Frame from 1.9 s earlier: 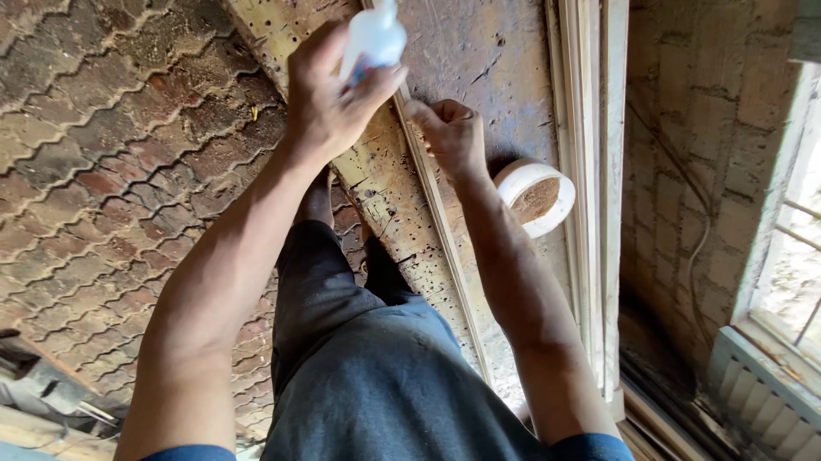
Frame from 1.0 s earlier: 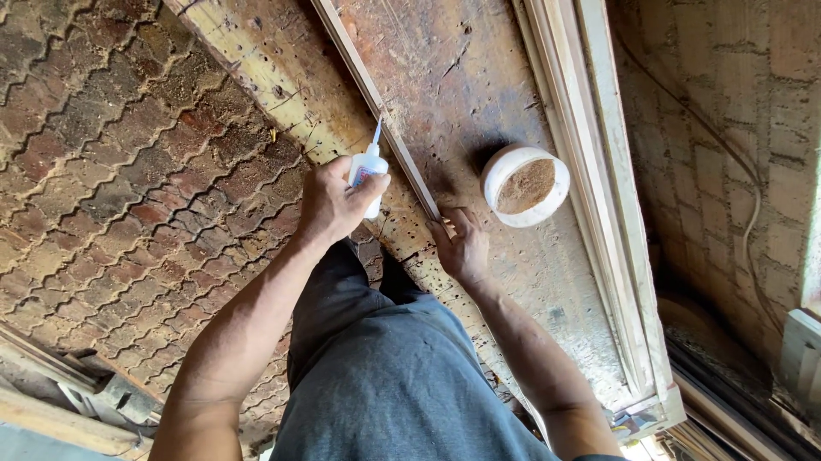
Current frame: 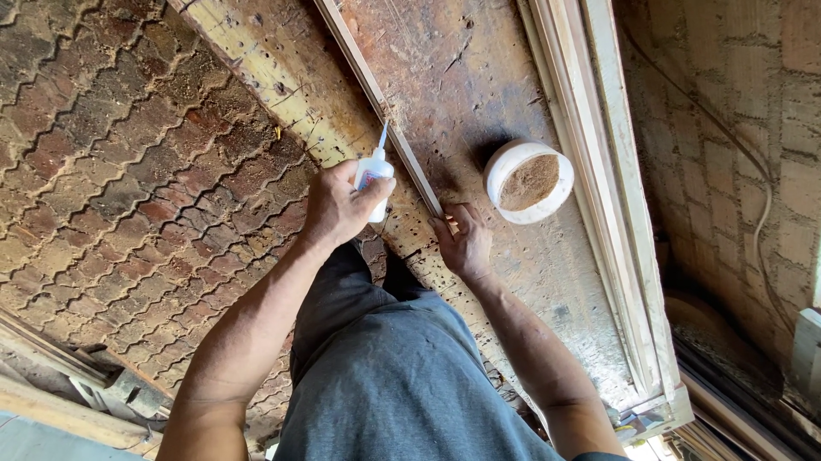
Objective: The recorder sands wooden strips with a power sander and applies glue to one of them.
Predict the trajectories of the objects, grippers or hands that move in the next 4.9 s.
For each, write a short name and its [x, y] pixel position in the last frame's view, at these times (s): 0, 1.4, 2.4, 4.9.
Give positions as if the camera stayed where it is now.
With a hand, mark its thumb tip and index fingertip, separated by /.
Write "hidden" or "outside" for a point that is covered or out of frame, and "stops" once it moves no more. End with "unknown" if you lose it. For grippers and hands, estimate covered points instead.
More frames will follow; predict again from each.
white glue bottle with colorful label: [375, 181] [324, 187] [296, 200] [29, 22]
long wooden strip: [414, 169] [410, 156] [409, 189] hidden
left hand: [389, 180]/[379, 174] [336, 191]/[330, 176] [310, 215]/[302, 198] [52, 53]/[44, 2]
right hand: [432, 221]/[443, 212] [426, 205]/[438, 199] [413, 218]/[417, 220] unknown

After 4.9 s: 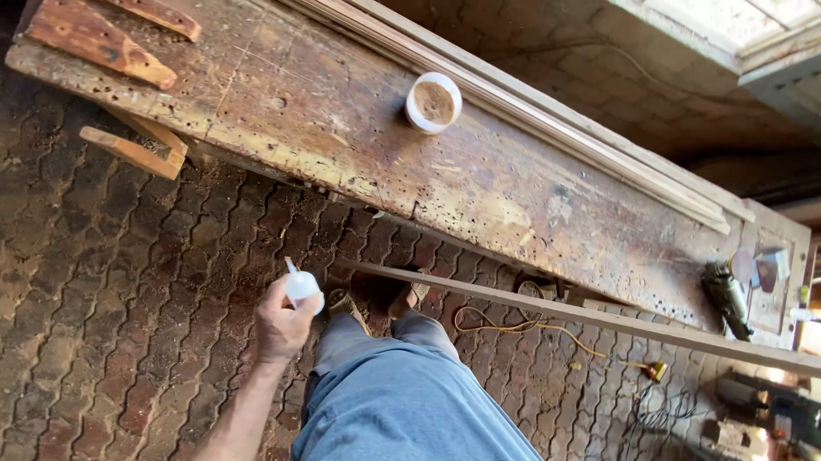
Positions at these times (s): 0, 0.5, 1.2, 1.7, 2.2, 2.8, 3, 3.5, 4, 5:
white glue bottle with colorful label: [304, 291] [284, 258] [354, 256] [402, 246] [494, 211] [647, 317] [680, 335] [729, 306] [724, 258] [768, 289]
long wooden strip: hidden hidden [544, 274] [485, 236] [476, 225] [504, 257] [504, 257] [504, 257] [504, 257] [558, 266]
olive power disc sander: [727, 297] [727, 297] [727, 297] [727, 297] [727, 297] [727, 297] [727, 297] [727, 297] [727, 297] outside
left hand: [315, 295]/[304, 281] [294, 260]/[281, 251] [352, 259]/[335, 249] [374, 259]/[357, 251] [462, 220]/[450, 197] [596, 322]/[603, 297] [629, 344]/[637, 319] [638, 337]/[625, 318] [675, 324]/[660, 321] [626, 283]/[614, 288]

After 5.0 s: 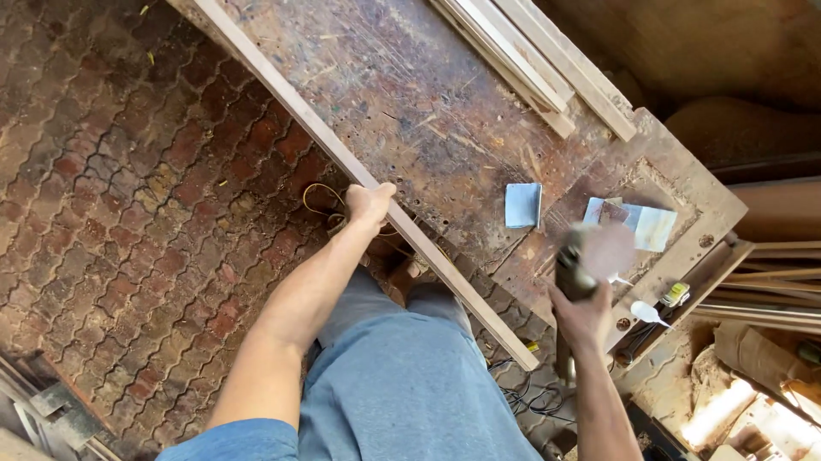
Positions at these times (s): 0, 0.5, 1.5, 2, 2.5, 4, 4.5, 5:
long wooden strip: [321, 132] [352, 125] [329, 92] [329, 92] [329, 92] [293, 111] [282, 108] [318, 125]
olive power disc sander: [576, 282] [533, 398] [134, 180] [299, 102] [516, 137] [390, 114] stops
folded blue sandpaper piece: [522, 205] [522, 205] [522, 205] [522, 205] [522, 205] [338, 132] [301, 91] [357, 138]
left hand: [393, 187]/[384, 191] [414, 189]/[390, 214] [113, 180]/[164, 171] [218, 145]/[224, 139] [236, 208]/[229, 188] [266, 38]/[232, 20] [264, 44]/[230, 28] [289, 55]/[265, 41]
right hand: [549, 292]/[588, 285] [506, 399]/[529, 391] [178, 243]/[197, 203] [328, 167]/[340, 120] [515, 178]/[541, 146] [340, 151]/[351, 150] [310, 121]/[322, 114] [356, 158]/[367, 155]

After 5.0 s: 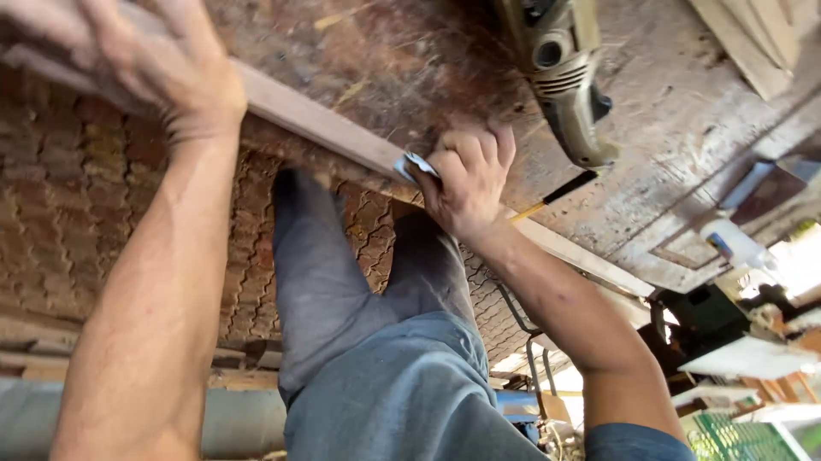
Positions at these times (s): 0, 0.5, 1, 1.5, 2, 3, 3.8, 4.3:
white glue bottle with colorful label: [734, 243] [734, 243] [734, 243] [734, 243] [734, 221] [333, 279] [333, 272] [333, 272]
long wooden strip: [301, 114] [304, 109] [204, 188] [536, 266] [536, 266] [359, 192] [346, 187] [360, 191]
folded blue sandpaper piece: [417, 166] [376, 145] [251, 167] [511, 285] [565, 294] [579, 267] stops
left hand: outside [189, 7]/outside [257, 92]/[224, 91] [533, 254]/[518, 279] [695, 206]/[713, 198] [348, 238]/[322, 231] stops
right hand: [401, 163]/[424, 160] [390, 157]/[409, 150] [295, 155]/[288, 149] [507, 287]/[510, 283] [565, 294]/[567, 292] [575, 269]/[586, 275] stops

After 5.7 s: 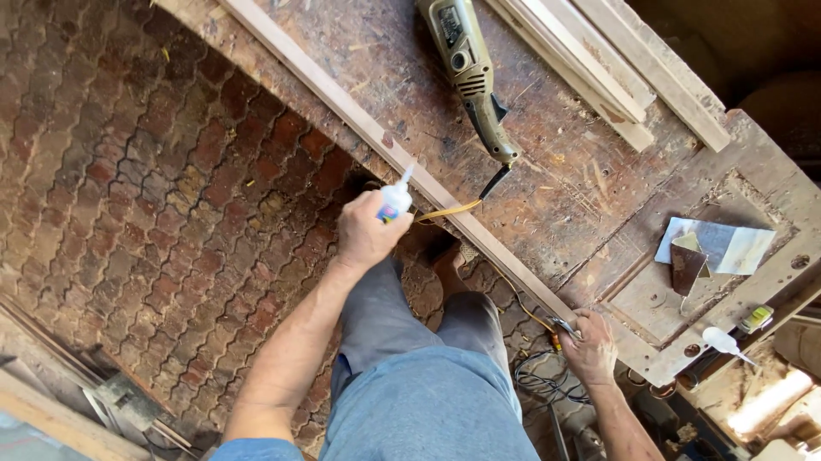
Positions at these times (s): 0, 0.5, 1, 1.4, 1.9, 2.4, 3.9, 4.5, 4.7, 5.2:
white glue bottle with colorful label: [394, 201] [315, 134] [301, 119] [289, 99] [361, 141] [559, 186] hidden hidden hidden hidden
long wooden strip: [378, 137] [359, 118] [349, 109] [345, 93] [320, 48] outside stops
olive power disc sander: [464, 61] [464, 61] [464, 61] [464, 61] [464, 61] [464, 61] outside [380, 84] [130, 32] outside
folded blue sandpaper piece: [564, 328] [572, 327] [581, 327] [590, 341] [539, 274] [614, 219] hidden hidden hidden hidden
left hand: [403, 211]/[389, 207] [326, 149]/[310, 130] [309, 134]/[294, 116] [303, 119]/[291, 102] [375, 164]/[361, 145] [560, 200]/[565, 171] [271, 318]/[256, 308] [165, 206]/[184, 202] [67, 94]/[117, 105] outside
right hand: [559, 327]/[570, 330] [567, 325]/[578, 329] [576, 326]/[586, 328] [584, 341]/[595, 337] [538, 286]/[540, 277] [617, 224]/[612, 225] [415, 1]/outside [380, 96]/[407, 69] [159, 69]/[196, 45] outside

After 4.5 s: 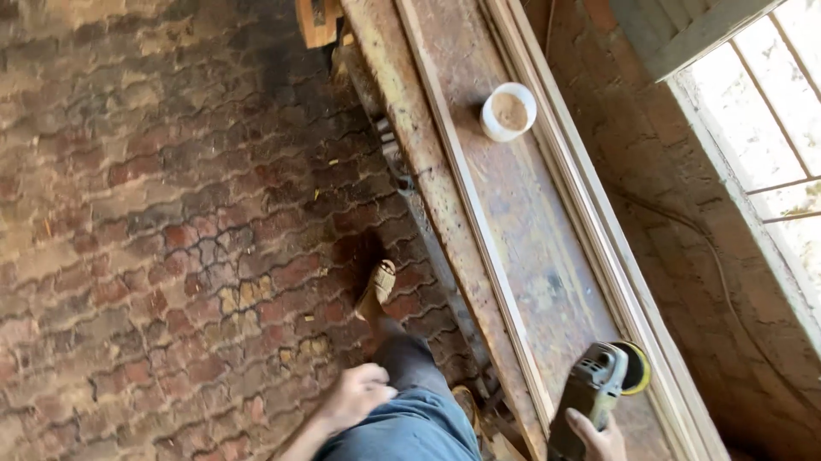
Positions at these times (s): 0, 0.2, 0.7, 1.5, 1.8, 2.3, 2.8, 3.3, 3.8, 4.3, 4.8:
long wooden strip: [477, 218] [477, 218] [477, 218] [460, 229] [462, 250] [460, 259] [460, 264] [458, 263] [457, 254] [449, 250] [449, 248]
olive power disc sander: [584, 410] [506, 324] [367, 123] outside outside outside [387, 22] outside [418, 78] [402, 54] [440, 147]
left hand: [391, 395]/[388, 389] [459, 339]/[450, 339] [374, 130]/[362, 126] outside outside outside [368, 44]/[372, 30] outside [397, 97]/[402, 82] [392, 73]/[393, 52] [413, 161]/[425, 147]
right hand: [571, 409]/[579, 393] [498, 345]/[499, 325] [380, 206]/[401, 174] [451, 203]/[474, 193] [468, 241]/[485, 240] [468, 252]/[483, 253] [468, 248]/[484, 251] [468, 247]/[483, 249] [464, 234]/[481, 240] [460, 234]/[476, 240] [458, 230]/[474, 234]

